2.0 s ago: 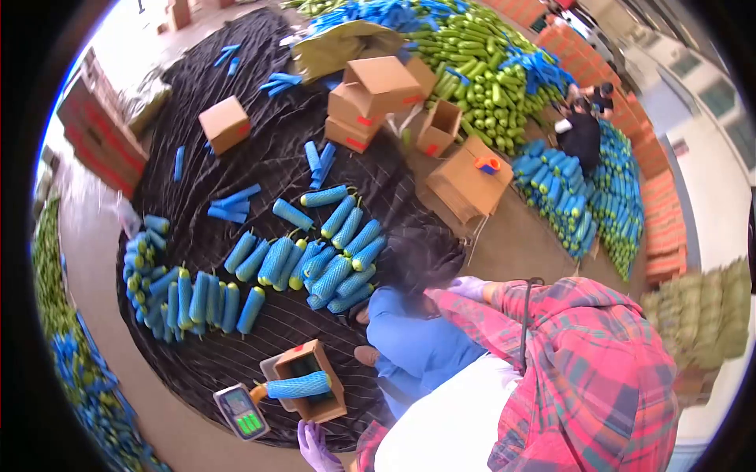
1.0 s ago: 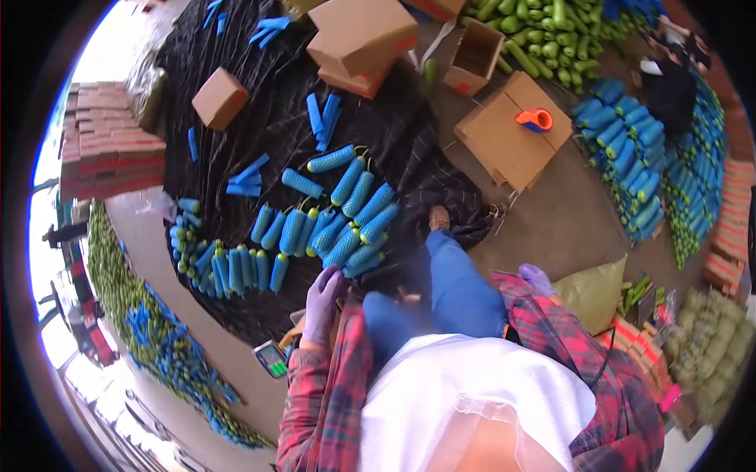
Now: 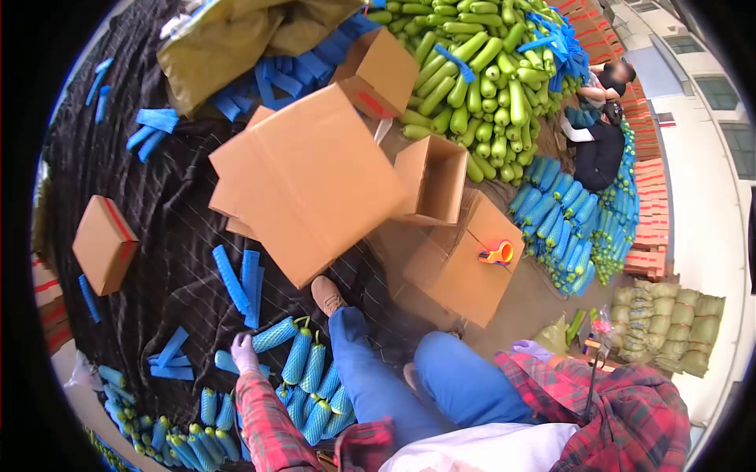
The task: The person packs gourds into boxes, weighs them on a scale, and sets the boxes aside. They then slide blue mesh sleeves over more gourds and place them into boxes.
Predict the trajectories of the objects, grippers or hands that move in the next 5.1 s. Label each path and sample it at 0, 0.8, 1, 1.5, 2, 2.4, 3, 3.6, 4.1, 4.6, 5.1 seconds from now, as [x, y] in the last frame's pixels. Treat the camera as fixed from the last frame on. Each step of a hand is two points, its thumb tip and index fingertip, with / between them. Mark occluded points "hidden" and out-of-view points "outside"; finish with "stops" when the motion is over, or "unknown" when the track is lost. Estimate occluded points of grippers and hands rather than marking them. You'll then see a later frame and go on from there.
blue mesh sleeve: [230, 278] [203, 305] [193, 263] [602, 143] [629, 155] [604, 179] [612, 206] [652, 134] [643, 128] [666, 152] [664, 152]
left hand: [249, 336]/[245, 331] [234, 319]/[234, 322] [194, 298]/[195, 296] [610, 263]/[590, 225] [632, 207]/[603, 193] [580, 206]/[562, 191] [591, 174]/[561, 159] [648, 94]/[644, 106] [677, 168]/[667, 151] [694, 188]/[678, 180] [692, 203]/[682, 197]
right hand: [510, 348]/[508, 346] [481, 317]/[480, 317] [448, 293]/[446, 274] [607, 258]/[550, 199] [637, 212]/[608, 187] [609, 187]/[582, 185] [634, 256]/[605, 215] [682, 167]/[671, 155] [620, 167]/[612, 147] [647, 175]/[637, 155] [639, 167]/[625, 149]

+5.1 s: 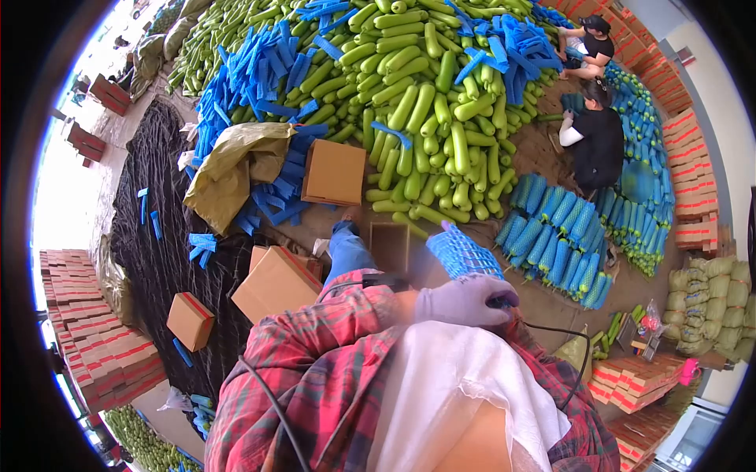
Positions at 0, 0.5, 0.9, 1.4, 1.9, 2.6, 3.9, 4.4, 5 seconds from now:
blue mesh sleeve: [464, 256] [441, 180] [383, 54] [392, 51] [421, 53] [409, 240] [307, 412] [320, 470] outside
green gourd: [399, 44] [399, 44] [399, 44] [394, 41] [398, 54] [379, 207] [293, 396] [316, 467] outside
left hand: [506, 316]/[512, 299] [351, 129]/[353, 131] [296, 186]/[299, 189] [305, 215]/[306, 218] [321, 141]/[324, 144] [389, 241]/[376, 228] [275, 422]/[275, 411] outside outside
right hand: [458, 267]/[452, 244] [427, 191]/[416, 166] [372, 50]/[372, 44] [381, 47]/[383, 47] [400, 55]/[402, 51] [382, 243]/[386, 244] [319, 417]/[317, 411] [327, 471]/[323, 466] outside

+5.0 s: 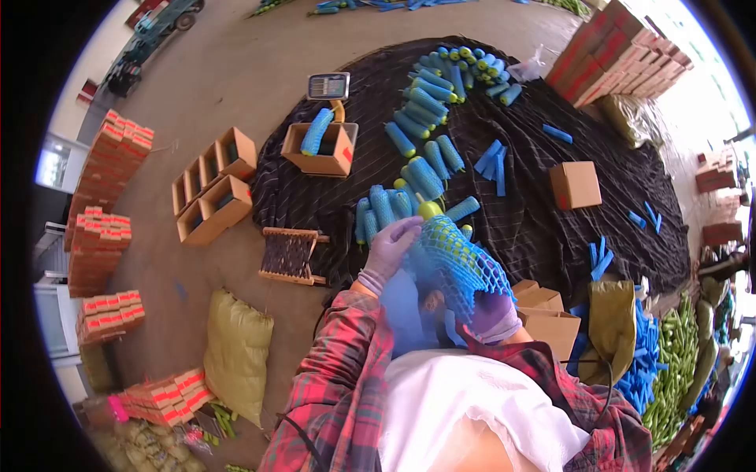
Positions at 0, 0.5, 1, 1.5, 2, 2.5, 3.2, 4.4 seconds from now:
blue mesh sleeve: [461, 262] [414, 207] [290, 124] [271, 123] [301, 138] [301, 130] stops
green gourd: [446, 244] [399, 186] [294, 126] [272, 122] [302, 135] stops
left hand: [415, 230]/[418, 222] [352, 180]/[360, 175] [266, 117]/[271, 117] [272, 111]/[279, 119] [310, 128]/[309, 131] [269, 134]/[272, 139] [296, 131]/[292, 134] [295, 124]/[298, 125]
right hand: [463, 298]/[462, 281] [428, 250]/[421, 230] [297, 156]/[293, 143] [266, 123]/[276, 127] [312, 166]/[321, 172] [314, 153]/[324, 161] [313, 163]/[324, 170] [404, 226]/[412, 225]

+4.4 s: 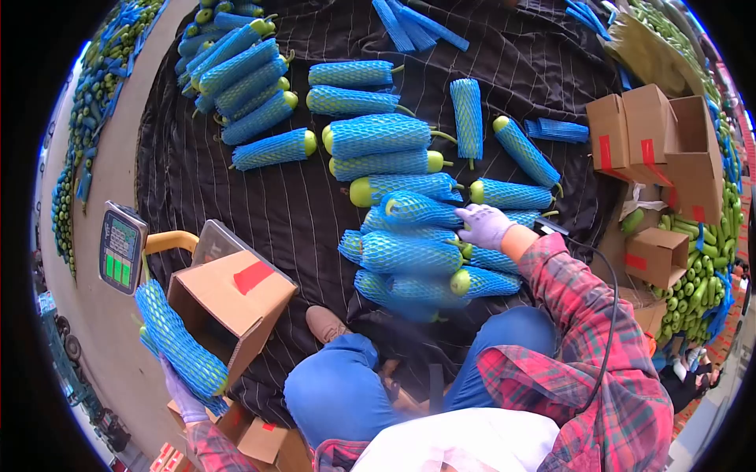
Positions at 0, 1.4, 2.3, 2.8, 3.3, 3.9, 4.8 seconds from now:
gourd in blue mesh: [181, 339] [182, 328] outside outside [217, 466] outside [496, 214]
gourd in blue mesh: [467, 118] [499, 214] [188, 388] [215, 378] [196, 395] outside [193, 301]
left hand: [160, 359]/[168, 347] [187, 324]/[147, 326] outside outside outside/[209, 465] outside [199, 304]/[165, 294]
right hand: [460, 233]/[460, 215] [515, 243]/[501, 234] [217, 413]/[207, 366] [225, 386]/[215, 352] [212, 403]/[205, 373] outside [489, 262]/[517, 225]

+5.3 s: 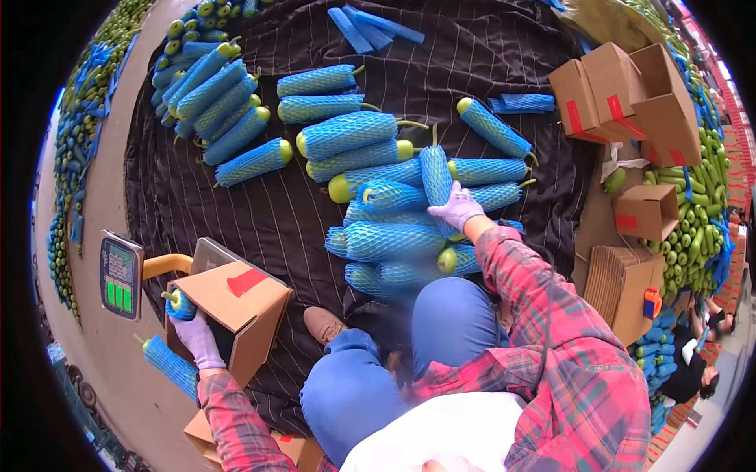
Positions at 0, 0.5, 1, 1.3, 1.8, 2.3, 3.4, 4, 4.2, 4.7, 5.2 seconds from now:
blue mesh sleeve: [172, 366] [172, 366] [172, 366] [172, 366] [172, 366] [172, 366] [172, 366] [172, 366] [194, 379] [141, 417] [216, 328]
green gourd: [170, 363] [170, 363] [170, 363] [170, 363] [170, 363] [170, 363] [170, 363] [170, 363] [189, 377] [137, 419] [215, 329]
gourd in blue mesh: [436, 177] [439, 192] stops
gourd in blue mesh: [182, 307] [171, 353] [180, 397] [202, 436] outside outside [490, 241] hidden hidden hidden hidden
gourd in blue mesh: [496, 127] [485, 123] [484, 119] [438, 88] [190, 348] [189, 370] [191, 358] [191, 358] [191, 358] [144, 343] [121, 307]
left hand: [198, 299]/[173, 298] [160, 373]/[155, 357] [151, 433]/[151, 412] [166, 458]/[166, 437] outside outside [174, 401]/[172, 384] [172, 379]/[180, 360] [172, 372]/[178, 357] [145, 424]/[133, 403] [226, 349]/[206, 330]
right hand: [435, 209]/[460, 184] [500, 152]/[509, 128] [500, 141]/[510, 118] [446, 103]/[440, 103] [196, 402]/[192, 353] [195, 430]/[173, 381] [482, 252]/[493, 238] [442, 227]/[474, 193] [221, 358]/[204, 286] [136, 369]/[142, 356] [126, 368]/[120, 307]

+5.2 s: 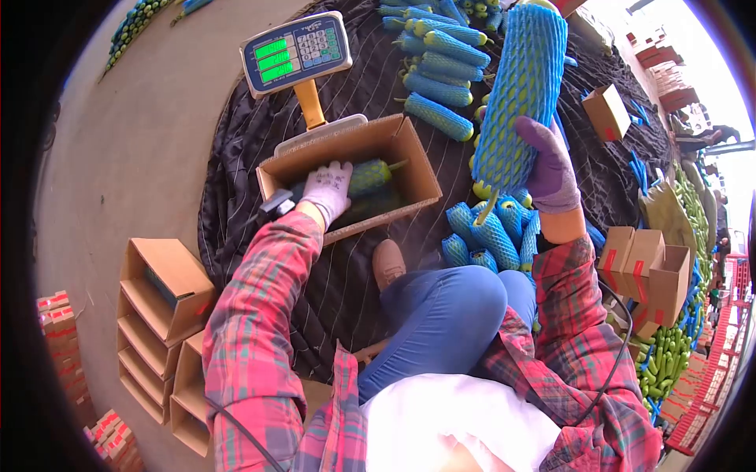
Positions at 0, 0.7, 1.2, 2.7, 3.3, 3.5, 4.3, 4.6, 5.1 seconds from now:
blue mesh sleeve: [360, 179] [340, 185] [327, 189] hidden hidden hidden hidden hidden hidden
green gourd: [360, 179] [340, 185] [327, 189] hidden hidden hidden hidden hidden hidden
gourd in blue mesh: [520, 100] [323, 203] [335, 132] hidden hidden hidden hidden hidden hidden
open cardboard box with red tape: [350, 179] [350, 179] [350, 179] [339, 190] [338, 190] [337, 192] [319, 208] [297, 235] [268, 403]
black striped tarp: [472, 165] [472, 165] [472, 165] [472, 165] [256, 238] [255, 231] [216, 323] stops
left hand: [346, 203]/[344, 171] [259, 228]/[248, 215] [328, 225]/[328, 226] [333, 300]/[308, 274] [276, 307]/[254, 320] [301, 298]/[296, 304] [282, 359]/[279, 352] [285, 298]/[324, 286] outside
right hand: [527, 121]/[505, 94] [368, 223]/[329, 180] [362, 197]/[348, 132] [397, 218]/[394, 205] [394, 219]/[393, 206] [392, 218]/[391, 207] [373, 229]/[372, 215] [327, 277]/[327, 257] [319, 432]/[313, 424]

